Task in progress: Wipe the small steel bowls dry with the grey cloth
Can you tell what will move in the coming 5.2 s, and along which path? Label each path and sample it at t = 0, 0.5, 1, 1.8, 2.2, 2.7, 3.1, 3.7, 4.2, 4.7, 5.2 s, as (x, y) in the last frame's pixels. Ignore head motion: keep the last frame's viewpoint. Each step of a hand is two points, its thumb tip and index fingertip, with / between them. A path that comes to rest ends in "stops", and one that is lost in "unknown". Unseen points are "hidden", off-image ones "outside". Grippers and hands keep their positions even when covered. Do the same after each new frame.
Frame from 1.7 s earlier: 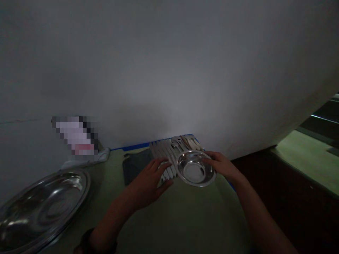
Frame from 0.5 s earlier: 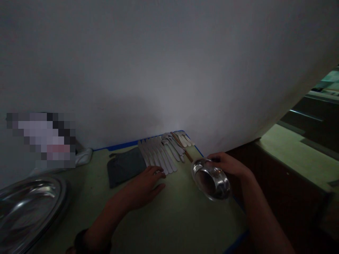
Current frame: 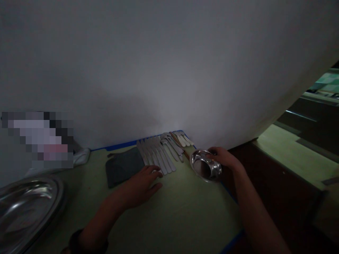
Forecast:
small steel bowl: (206, 166) (207, 172) (209, 180) (191, 193) stops
small steel bowl: (22, 214) (22, 214) (22, 214) (22, 214) (36, 222) (16, 224) (8, 215) (41, 186) (79, 165) (128, 162) (117, 179)
grey cloth: (124, 167) (124, 167) (124, 167) (124, 167) (124, 167) (124, 167) (124, 167) (125, 170) (128, 153) (147, 122) (106, 155)
left hand: (161, 185)/(163, 180) (157, 185)/(160, 177) (158, 186)/(160, 179) (96, 178)/(100, 176) (19, 205)/(27, 185) outside outside outside (22, 173)/(21, 177) (110, 182)/(110, 169) (91, 186)/(105, 174)
right hand: (207, 156)/(206, 157) (208, 158)/(205, 159) (205, 161)/(204, 161) (127, 169)/(127, 167) (107, 184)/(106, 182) (107, 186)/(107, 182) (105, 188)/(109, 181) (102, 192)/(109, 178) (126, 149)/(128, 147) (142, 119)/(146, 119) (99, 170)/(100, 164)

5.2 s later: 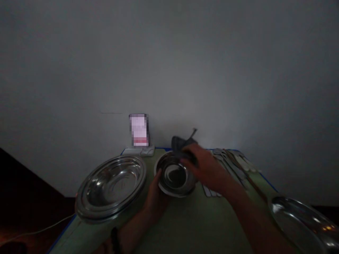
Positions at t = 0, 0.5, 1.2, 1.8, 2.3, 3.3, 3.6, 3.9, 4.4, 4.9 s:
small steel bowl: (175, 174) (176, 177) (179, 178) (176, 168) (180, 170) (179, 174) (176, 175) (178, 177) (175, 176) (180, 179)
grey cloth: (184, 148) (177, 173) (181, 176) (189, 170) (185, 178) (208, 143) (179, 170) (178, 172) (179, 170) (169, 185)
left hand: (164, 170)/(172, 165) (163, 170)/(170, 166) (170, 174)/(165, 166) (176, 190)/(184, 186) (173, 188)/(177, 186) (169, 178)/(158, 163) (165, 177)/(158, 162) (167, 181)/(163, 161) (170, 190)/(167, 164) (162, 167)/(173, 167)
right hand: (185, 158)/(183, 153) (174, 173)/(175, 168) (181, 171)/(180, 167) (187, 156)/(185, 153) (186, 181)/(180, 180) (212, 141)/(214, 140) (182, 173)/(181, 170) (176, 179)/(176, 171) (175, 172)/(179, 168) (167, 178)/(162, 175)

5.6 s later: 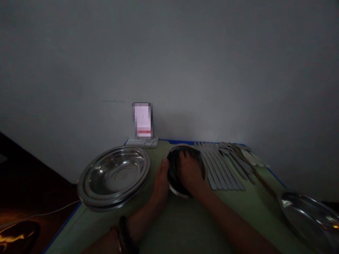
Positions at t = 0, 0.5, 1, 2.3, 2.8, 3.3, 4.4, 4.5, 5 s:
grey cloth: (180, 164) (174, 181) (173, 176) (183, 158) (183, 158) (183, 159) (189, 162) (186, 159) (183, 184)
right hand: (182, 160)/(179, 158) (168, 177)/(159, 174) (170, 168)/(165, 160) (170, 174)/(169, 168) (170, 174)/(170, 167) (170, 174)/(170, 167) (192, 164)/(191, 164) (190, 158)/(188, 158) (174, 174)/(170, 177)

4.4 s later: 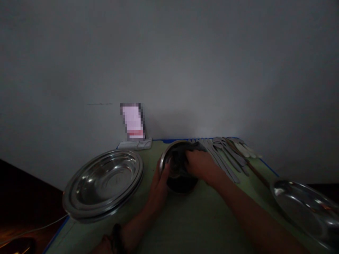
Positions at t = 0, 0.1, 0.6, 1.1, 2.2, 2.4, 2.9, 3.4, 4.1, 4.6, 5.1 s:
small steel bowl: (179, 167) (179, 167) (180, 170) (181, 171) (179, 169) (178, 168) (179, 165) (179, 165) (179, 165) (179, 165) (184, 161)
grey cloth: (183, 160) (180, 158) (178, 183) (173, 179) (177, 159) (176, 156) (176, 157) (173, 158) (173, 157) (174, 158) (188, 150)
left hand: (167, 162)/(168, 154) (166, 161)/(169, 156) (164, 160)/(171, 158) (166, 161)/(170, 159) (163, 160)/(168, 157) (162, 159)/(166, 156) (169, 173)/(158, 148) (123, 112)/(113, 109) (122, 115)/(121, 116) (140, 129)/(138, 127) (182, 141)/(180, 151)
right hand: (185, 162)/(185, 162) (183, 157)/(181, 156) (168, 175)/(164, 178) (167, 173)/(160, 172) (166, 171)/(166, 171) (167, 172)/(165, 169) (169, 168)/(169, 166) (168, 168)/(167, 165) (166, 166)/(165, 165) (167, 166)/(166, 164) (177, 157)/(173, 151)

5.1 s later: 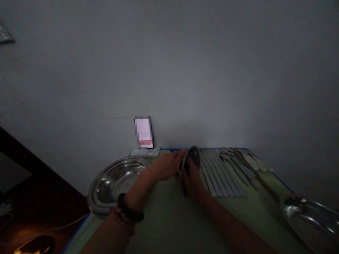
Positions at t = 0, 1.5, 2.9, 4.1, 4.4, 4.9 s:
small steel bowl: (190, 169) (169, 131) (177, 131) (184, 146) (179, 171) (175, 166)
grey cloth: (193, 159) (179, 132) (194, 127) (208, 134) (194, 142) (187, 139)
left hand: (187, 151)/(186, 160) (161, 119)/(163, 108) (169, 130)/(162, 124) (177, 141)/(172, 134) (171, 159)/(177, 154) (170, 144)/(178, 150)
right hand: (182, 165)/(179, 160) (171, 144)/(165, 137) (188, 124)/(196, 121) (198, 130)/(205, 127) (183, 140)/(191, 139) (182, 141)/(188, 138)

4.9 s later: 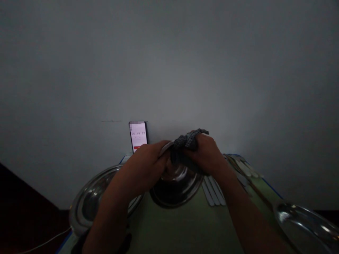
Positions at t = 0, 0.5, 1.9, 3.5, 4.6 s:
small steel bowl: (176, 176) (178, 127) (183, 172) (176, 169) (175, 145)
grey cloth: (186, 147) (189, 141) (190, 145) (186, 148) (190, 138)
left hand: (171, 153)/(179, 159) (170, 131)/(159, 124) (183, 166)/(184, 155) unknown
right hand: (181, 149)/(187, 146) (186, 137)/(188, 145) (187, 146)/(187, 137) (181, 147)/(188, 144) (185, 136)/(189, 143)

